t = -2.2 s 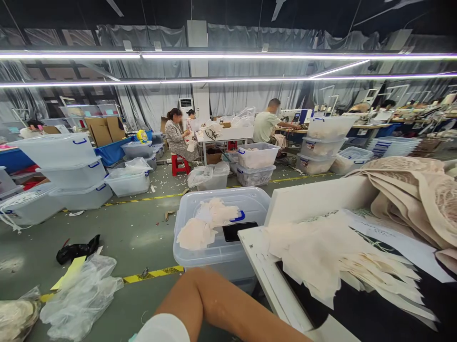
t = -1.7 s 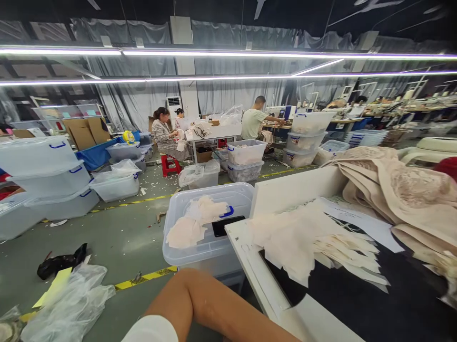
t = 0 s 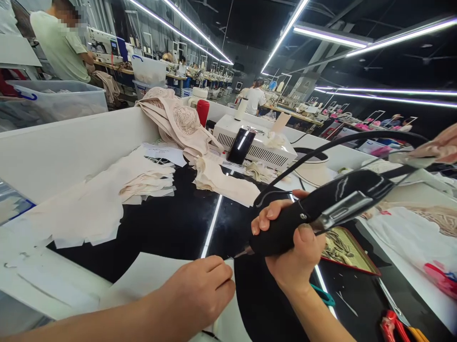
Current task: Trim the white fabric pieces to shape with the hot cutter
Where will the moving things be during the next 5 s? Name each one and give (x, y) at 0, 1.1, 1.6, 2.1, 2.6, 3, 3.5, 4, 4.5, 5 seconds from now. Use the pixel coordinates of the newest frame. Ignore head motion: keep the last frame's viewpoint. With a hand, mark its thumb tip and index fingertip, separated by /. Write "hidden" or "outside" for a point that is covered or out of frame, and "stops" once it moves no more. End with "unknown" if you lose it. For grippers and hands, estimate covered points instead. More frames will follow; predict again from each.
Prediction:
black handheld hot cutter: (318, 211) (319, 216) (321, 214) (322, 218) (321, 219) (332, 219) (323, 220) (324, 224) (334, 221) (394, 278)
white fabric piece with seam: (184, 296) (184, 300) (184, 300) (183, 301) (183, 303) (182, 303) (183, 302) (183, 303) (185, 305) (165, 269)
left hand: (222, 278)/(226, 293) (223, 284)/(228, 294) (226, 284)/(232, 289) (226, 289)/(231, 291) (224, 288)/(229, 294) (220, 285)/(229, 295) (218, 285)/(227, 296) (222, 287)/(230, 292) (216, 283)/(225, 286) (205, 278)/(215, 284)
right hand: (295, 218)/(295, 195) (296, 226)/(293, 198) (298, 223)/(295, 198) (298, 227)/(294, 200) (295, 228)/(293, 201) (308, 229)/(302, 200) (292, 228)/(294, 203) (291, 233)/(293, 205) (286, 237)/(292, 205) (345, 292)/(332, 242)

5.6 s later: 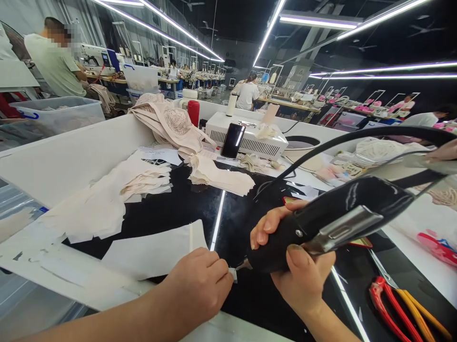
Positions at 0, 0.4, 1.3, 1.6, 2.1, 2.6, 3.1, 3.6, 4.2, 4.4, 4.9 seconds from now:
black handheld hot cutter: (326, 225) (330, 225) (331, 224) (330, 224) (336, 223) (328, 225) (340, 238) (339, 238) (318, 234) (297, 220) (285, 219)
left hand: (223, 272)/(224, 286) (224, 270)/(221, 288) (223, 268)/(218, 287) (222, 266)/(218, 287) (222, 269)/(219, 288) (224, 269)/(221, 286) (221, 268)/(220, 286) (214, 267)/(211, 282) (208, 265)/(210, 280) stops
right hand: (287, 241)/(290, 210) (287, 242)/(291, 211) (289, 241)/(291, 210) (288, 239)/(291, 210) (292, 239)/(296, 209) (284, 236)/(288, 210) (295, 253)/(296, 219) (296, 257)/(296, 221) (292, 245)/(293, 213) (267, 229)/(277, 205) (253, 229)/(267, 205)

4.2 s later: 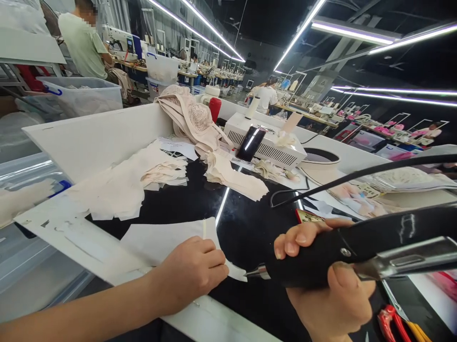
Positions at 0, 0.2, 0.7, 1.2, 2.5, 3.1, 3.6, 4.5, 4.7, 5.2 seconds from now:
black handheld hot cutter: (361, 250) (339, 233) (325, 230) (343, 241) (341, 245) (348, 252) (361, 246) (358, 239) (353, 236) (350, 228)
white fabric piece with seam: (179, 247) (179, 247) (179, 247) (178, 247) (178, 247) (178, 247) (183, 247) (186, 243) (183, 242) (188, 264)
left hand: (217, 261)/(218, 276) (218, 261)/(216, 276) (220, 262)/(218, 277) (218, 261)/(218, 277) (216, 261)/(218, 277) (216, 262)/(220, 275) (211, 252)/(210, 259) (208, 247)/(210, 254) (199, 246)/(205, 253) (212, 253)/(219, 251)
right hand: (333, 256)/(328, 225) (305, 237)/(311, 214) (289, 234)/(300, 213) (314, 244)/(320, 220) (307, 251)/(310, 224) (319, 257)/(323, 229) (320, 247)/(322, 221) (311, 241)/(318, 218) (309, 236)/(316, 216) (312, 225)/(318, 207)

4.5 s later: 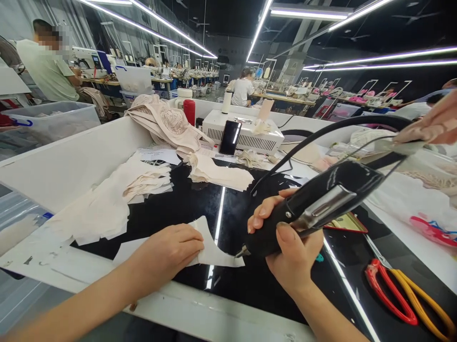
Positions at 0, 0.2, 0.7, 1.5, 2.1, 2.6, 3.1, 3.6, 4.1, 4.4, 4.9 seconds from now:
black handheld hot cutter: (312, 209) (310, 207) (306, 201) (291, 199) (274, 203) (284, 202) (279, 203) (279, 207) (283, 207) (296, 198) (293, 208)
white fabric piece with seam: (177, 248) (176, 248) (184, 268) (183, 269) (177, 273) (179, 272) (179, 273) (176, 274) (175, 274) (177, 272) (176, 265)
left hand: (199, 247)/(203, 253) (192, 248)/(199, 254) (206, 252)/(212, 249) (210, 265)/(223, 249) (207, 264)/(227, 242) (209, 262)/(217, 254) (211, 266)/(218, 255) (208, 267)/(221, 253) (210, 263)/(221, 246) (195, 257)/(196, 262) (196, 243)/(207, 246)
right hand: (275, 220)/(282, 198) (274, 216)/(281, 196) (274, 206)/(282, 188) (258, 207)/(265, 192) (247, 215)/(254, 194) (253, 211)/(254, 200) (250, 211)/(254, 200) (248, 221)/(251, 206) (250, 220)/(256, 197) (262, 206)/(270, 186) (260, 217)/(264, 195)

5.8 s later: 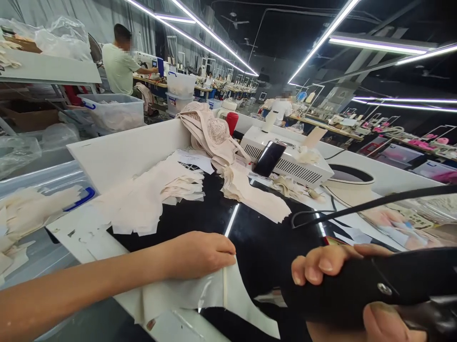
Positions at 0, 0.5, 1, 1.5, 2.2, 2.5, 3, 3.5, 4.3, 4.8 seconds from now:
black handheld hot cutter: (393, 288) (328, 220) (324, 224) (340, 235) (365, 252) (366, 247) (355, 250) outside outside (434, 311)
white fabric piece with seam: (204, 290) (203, 292) (202, 294) (202, 294) (201, 291) (199, 288) (197, 286) (197, 278) (190, 270) (191, 276)
left hand: (225, 260)/(231, 266) (226, 260)/(233, 267) (225, 262)/(231, 266) (224, 265)/(234, 269) (228, 272)/(231, 281) (226, 275)/(229, 282) (222, 273)/(230, 283) (238, 300)/(247, 306) (224, 295)/(237, 306) (227, 305)/(243, 312)
right hand: (377, 298)/(357, 248) (298, 220)/(310, 204) (293, 222)/(305, 206) (307, 236)/(316, 217) (322, 248)/(330, 229) (317, 246)/(325, 224) (304, 246)/(313, 226) (409, 328)/(395, 282) (391, 330)/(386, 288) (357, 301)/(358, 266)

